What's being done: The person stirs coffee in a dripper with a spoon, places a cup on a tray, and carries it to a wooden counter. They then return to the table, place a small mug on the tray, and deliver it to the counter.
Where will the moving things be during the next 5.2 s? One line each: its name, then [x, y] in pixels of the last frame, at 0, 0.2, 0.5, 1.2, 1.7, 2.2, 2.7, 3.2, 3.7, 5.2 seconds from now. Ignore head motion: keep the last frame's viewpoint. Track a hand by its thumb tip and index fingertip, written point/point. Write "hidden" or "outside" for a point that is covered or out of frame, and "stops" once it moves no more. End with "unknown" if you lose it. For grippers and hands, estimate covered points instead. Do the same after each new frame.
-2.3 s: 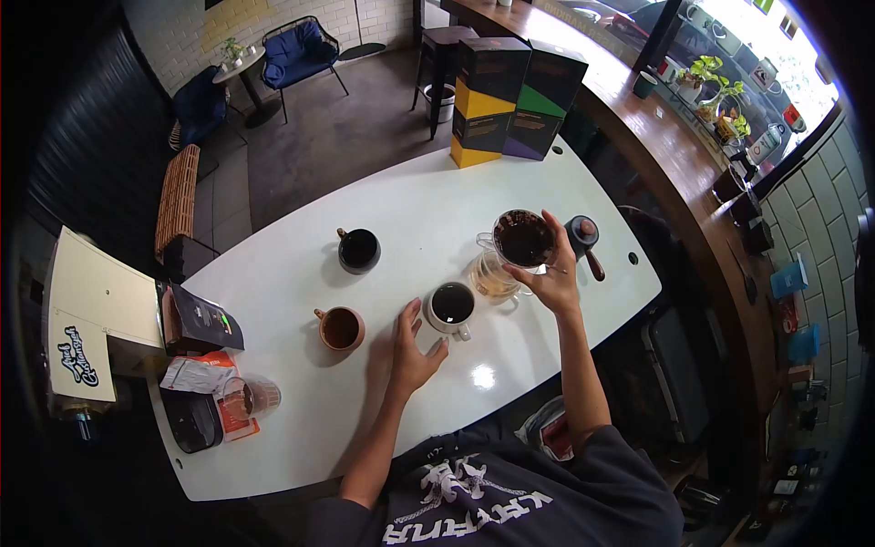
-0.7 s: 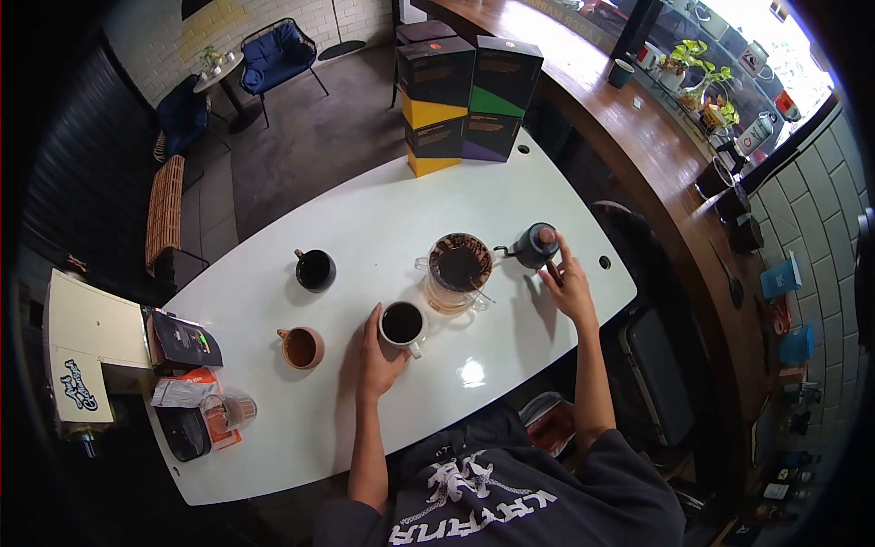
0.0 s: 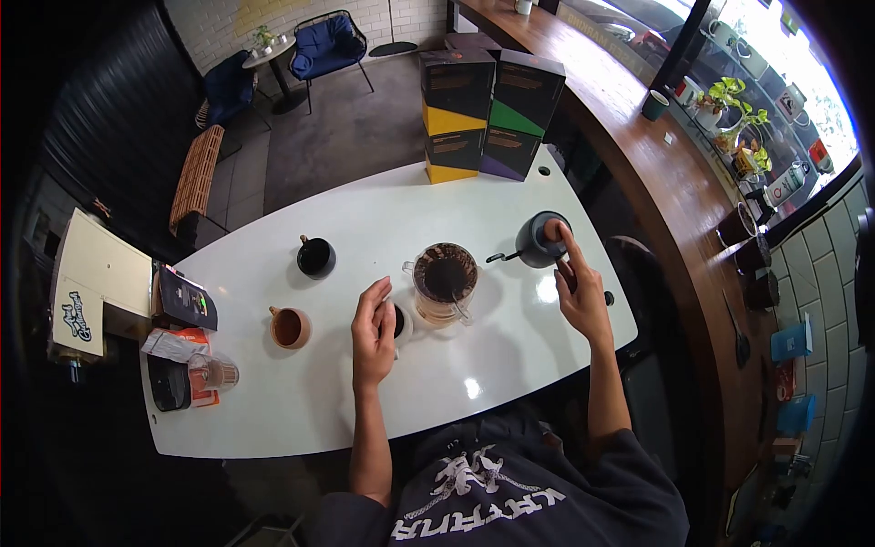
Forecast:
dark gooseneck kettle: [543, 239] [532, 222] [525, 214] [529, 192] [507, 188] [488, 200] [514, 218] [531, 205] [511, 195] [532, 240]
left hand: [390, 306]/[385, 279] [405, 297]/[400, 268] [439, 314]/[401, 266] [461, 300]/[402, 257] stops
right hand: [562, 279]/[565, 222] [555, 262]/[550, 202] [551, 253]/[531, 200] [556, 237]/[533, 182] [535, 235]/[507, 180] [524, 245]/[486, 193] [552, 260]/[507, 216] [560, 247]/[525, 201] [546, 241]/[504, 196] [551, 274]/[553, 216]

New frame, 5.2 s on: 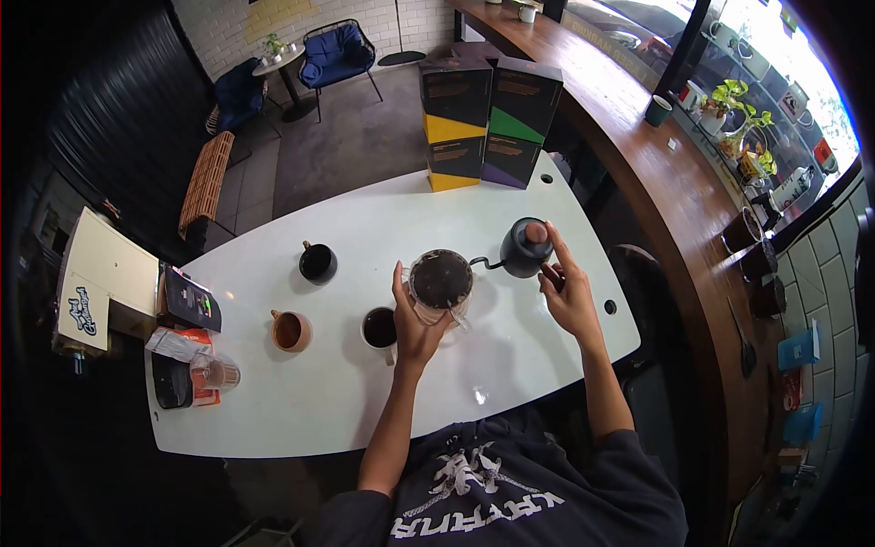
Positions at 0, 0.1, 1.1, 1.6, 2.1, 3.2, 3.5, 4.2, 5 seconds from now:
dark gooseneck kettle: [528, 246] [533, 254] [532, 279] [531, 279] [531, 278] [537, 302] [543, 312] [522, 318] [525, 323]
white mug of coffee: [380, 330] [380, 330] [380, 330] [382, 331] [383, 329] [422, 371] [441, 376] [457, 372] [457, 371]
left hand: [457, 308]/[401, 262] [457, 307]/[401, 261] [404, 352]/[344, 324] [408, 337]/[359, 318] [407, 337]/[360, 316] [439, 384]/[406, 349] [461, 391]/[430, 350] [475, 389]/[446, 346] [478, 388]/[447, 345]
right hand: [549, 281]/[550, 223] [553, 287]/[557, 231] [540, 307]/[549, 264] [536, 306]/[548, 263] [535, 305]/[547, 264] [550, 328]/[556, 284] [556, 343]/[557, 299] [541, 352]/[522, 316] [543, 357]/[526, 319]

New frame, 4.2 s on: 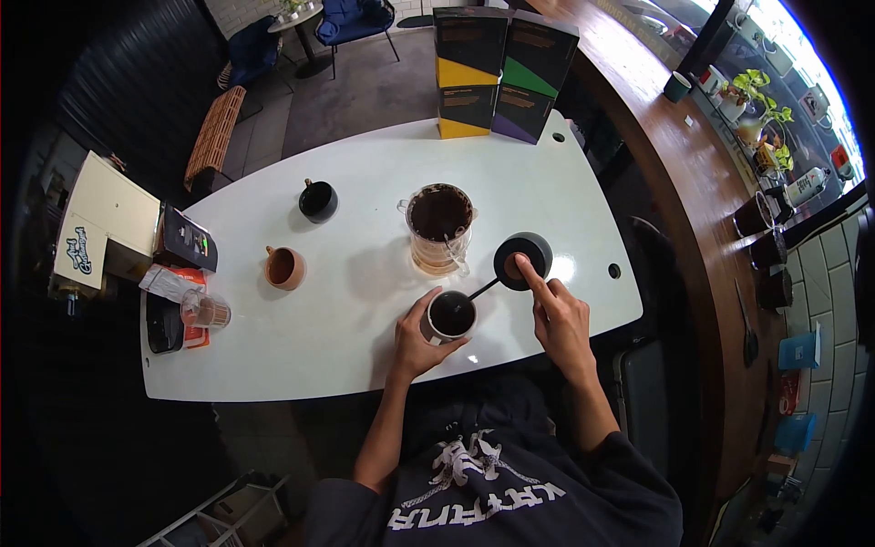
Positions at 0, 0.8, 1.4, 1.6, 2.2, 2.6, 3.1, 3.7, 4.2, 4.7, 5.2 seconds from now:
dark gooseneck kettle: [522, 261] [524, 267] [532, 278] [533, 284] [532, 295] [542, 286] [537, 273] [543, 263] [545, 264] [548, 257] [544, 257]
white mug of coffee: [450, 317] [450, 316] [451, 314] [450, 314] [451, 312] [443, 312] [418, 308] [396, 295] [394, 285] stops
left hand: [467, 337]/[441, 289] [471, 336]/[442, 288] [473, 338]/[450, 286] [472, 337]/[451, 286] [468, 335]/[455, 289] [459, 335]/[448, 288] [434, 330]/[424, 284] [415, 317]/[401, 272] [411, 305]/[393, 263] [416, 304]/[394, 261] [418, 299]/[391, 258]
right hand: [540, 302]/[522, 257] [541, 307]/[525, 260] [542, 318]/[538, 269] [539, 323]/[543, 273] [534, 329]/[558, 283] [538, 312]/[570, 275] [534, 295]/[563, 262] [528, 279]/[569, 252] [523, 300]/[566, 267] [523, 291]/[566, 259] [514, 287]/[557, 268]

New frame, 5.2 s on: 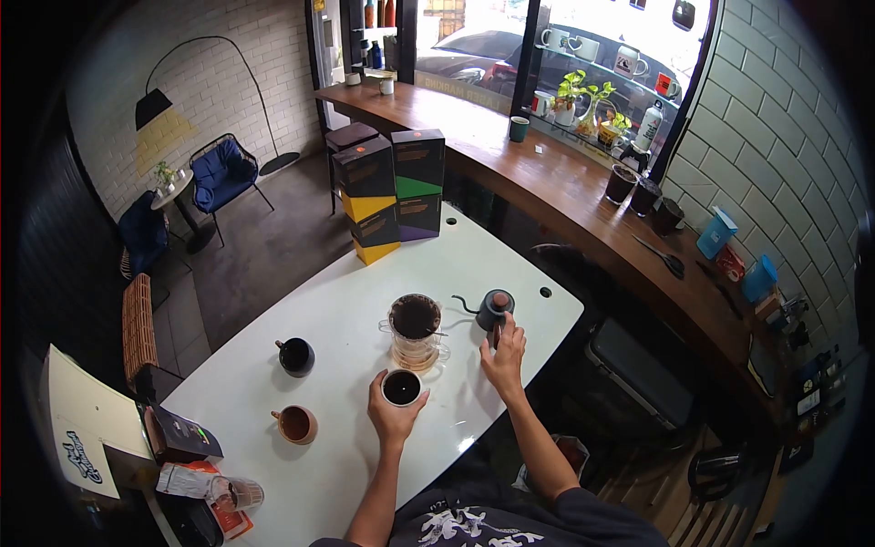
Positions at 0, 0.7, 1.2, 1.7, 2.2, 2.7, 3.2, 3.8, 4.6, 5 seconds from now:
right hand: [487, 343]/[509, 312] [496, 347]/[500, 324] [491, 347]/[498, 325] [490, 347]/[495, 327] [485, 346]/[487, 331] [471, 344]/[470, 340] [467, 349]/[466, 348] [467, 352]/[466, 353] [463, 354]/[458, 357] [465, 353]/[460, 359]

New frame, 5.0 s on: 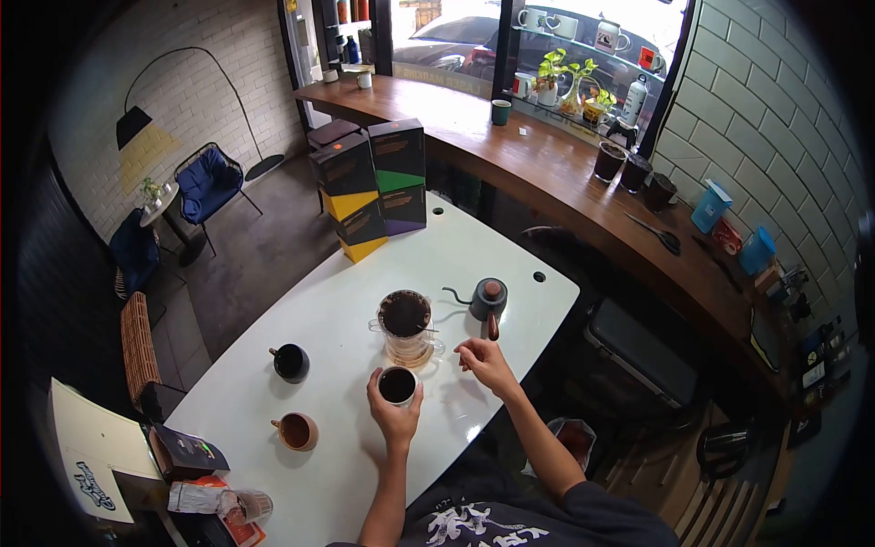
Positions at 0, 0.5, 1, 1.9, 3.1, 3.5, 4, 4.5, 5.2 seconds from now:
left hand: [419, 386]/[379, 370] [422, 386]/[378, 368] [428, 375]/[407, 369] [494, 327]/[499, 331] [488, 333]/[492, 341] [465, 350]/[472, 359] [435, 375]/[445, 385] [407, 367]/[393, 371] [430, 343]/[369, 333]
right hand: [460, 347]/[455, 352] [460, 349]/[453, 355] [477, 343]/[470, 347] [508, 329]/[499, 332] [502, 333]/[501, 341] [488, 339]/[486, 347] [478, 332]/[475, 341] [469, 305]/[465, 307] [437, 345]/[422, 329]

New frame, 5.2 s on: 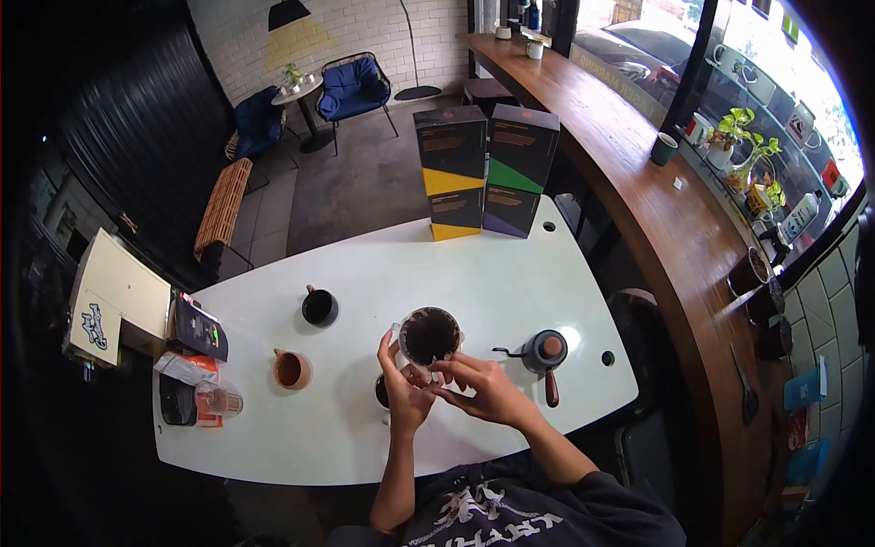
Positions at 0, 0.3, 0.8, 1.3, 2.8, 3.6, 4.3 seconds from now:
metal spoon: [435, 362] [433, 359] [449, 337] [448, 341] [451, 336] [462, 339] [464, 340]
left hand: [444, 374]/[390, 332] [441, 367]/[386, 330] [445, 356]/[385, 322] [451, 349]/[395, 319] [448, 353]/[394, 320] stops
right hand: [438, 389]/[433, 367] [439, 384]/[431, 367] [473, 352]/[462, 337] [468, 353]/[463, 343] [470, 343]/[459, 336] [466, 346]/[457, 338] [470, 351]/[457, 341]

